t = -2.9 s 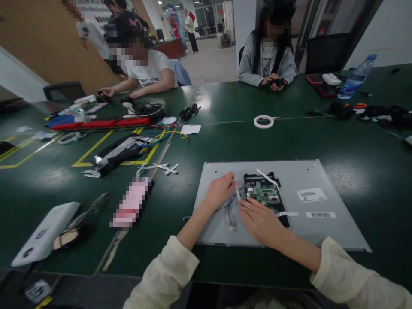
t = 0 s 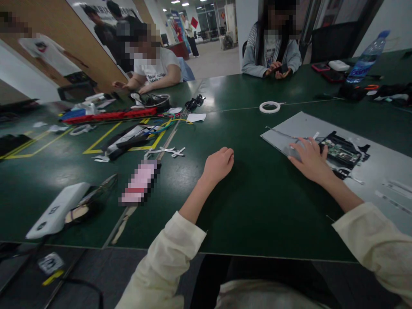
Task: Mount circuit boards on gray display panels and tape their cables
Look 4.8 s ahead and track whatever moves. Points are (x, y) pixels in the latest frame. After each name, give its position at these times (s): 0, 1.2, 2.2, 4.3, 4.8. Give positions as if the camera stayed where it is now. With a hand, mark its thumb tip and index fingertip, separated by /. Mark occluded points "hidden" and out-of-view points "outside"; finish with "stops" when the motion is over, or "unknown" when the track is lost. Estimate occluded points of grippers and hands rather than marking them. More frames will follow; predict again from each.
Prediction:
gray display panel: (360, 172) (390, 147) (395, 142) (382, 141) (382, 141)
green circuit board in black bracket with cables: (342, 153) (401, 143) outside hidden hidden
left hand: (233, 156)/(233, 157) (236, 160)/(236, 160) (237, 161)/(237, 161) stops
right hand: (291, 157)/(291, 147) (349, 139)/(371, 137) (364, 139)/(384, 130) unknown

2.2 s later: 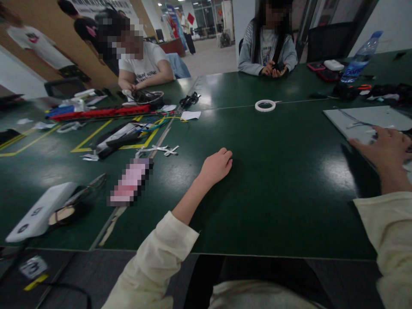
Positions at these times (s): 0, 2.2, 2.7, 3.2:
gray display panel: (386, 142) (373, 140) stops
green circuit board in black bracket with cables: (402, 140) hidden hidden (379, 109)

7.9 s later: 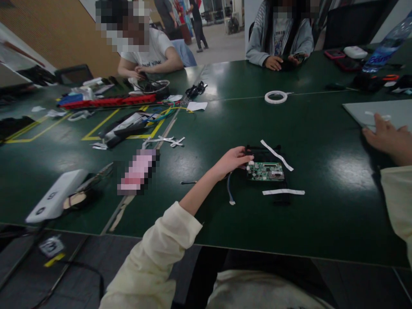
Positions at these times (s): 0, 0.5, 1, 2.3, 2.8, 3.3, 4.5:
gray display panel: hidden hidden (372, 151) (345, 160) (340, 160) (325, 163) (286, 177)
short white tape strip: hidden hidden (322, 136) outside (406, 107) (391, 110) (326, 114)
white tape strip: (283, 191) (284, 191) (284, 191) (283, 190) (284, 190) (283, 190) (291, 187)

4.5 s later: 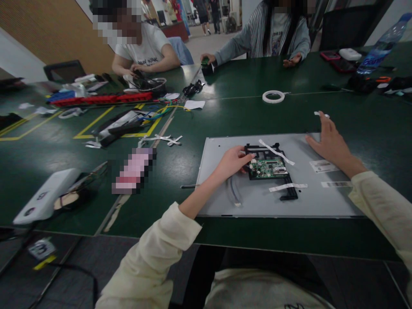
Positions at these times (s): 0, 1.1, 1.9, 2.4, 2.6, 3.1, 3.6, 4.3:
green circuit board in black bracket with cables: (268, 167) (276, 163) (276, 164) (274, 159) stops
short white tape strip: (321, 114) (319, 115) (318, 119) (268, 163) (268, 167) (258, 157) (251, 169) (245, 166)
white tape strip: (288, 185) (295, 184) (295, 183) (307, 183) stops
left hand: (256, 155)/(253, 154) (266, 181)/(267, 147) (266, 179)/(264, 145) (264, 155)/(268, 149) (266, 160)/(267, 163) (249, 145)/(249, 147) (248, 154)/(247, 156) (243, 162)/(245, 160)
right hand: (306, 138)/(321, 112) (305, 138)/(318, 113) (316, 129)/(310, 121) (272, 175)/(266, 172) (269, 178)/(262, 173) (272, 177)/(263, 160) (273, 178)/(263, 169) (260, 203)/(247, 184)

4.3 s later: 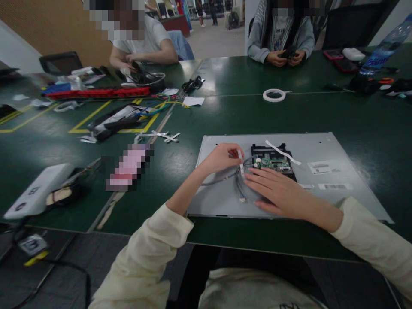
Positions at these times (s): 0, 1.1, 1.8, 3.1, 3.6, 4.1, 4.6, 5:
long white tape strip: (283, 153) (283, 153) (283, 153) (282, 151) (283, 150) (288, 135) (287, 146) (283, 150)
left hand: (241, 162)/(243, 160) (243, 161)/(249, 145) (238, 153)/(243, 143) (243, 153)/(249, 142) (260, 179)/(274, 165) (261, 180)/(275, 164) (261, 178)/(273, 159) (248, 151)/(254, 143)
right hand: (257, 204)/(245, 185) (256, 206)/(242, 190) (260, 200)/(247, 188) (292, 149)/(290, 146) (293, 147)/(291, 144) (307, 138)/(305, 135) (299, 144)/(297, 142) (296, 151)/(291, 147)

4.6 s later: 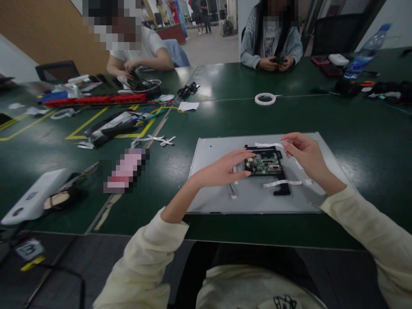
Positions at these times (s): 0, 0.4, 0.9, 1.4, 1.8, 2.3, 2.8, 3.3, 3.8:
long white tape strip: (269, 145) (264, 149) (280, 145) (276, 144) (275, 151) (275, 152) (274, 151) stops
left hand: (249, 176)/(260, 158) (235, 151)/(241, 143) (277, 145)/(272, 152) (269, 136)/(267, 140) (269, 141)/(265, 143) (269, 144)/(266, 143) (267, 144)/(264, 142) (266, 144)/(265, 140) (261, 141)/(263, 139)
right hand: (283, 144)/(282, 142) (280, 150)/(276, 146) (285, 145)/(281, 141) (284, 149)/(283, 146) (282, 157)/(281, 154) (281, 157)/(280, 154) (282, 158)/(281, 154) (281, 160)/(281, 154) (283, 162)/(283, 155)

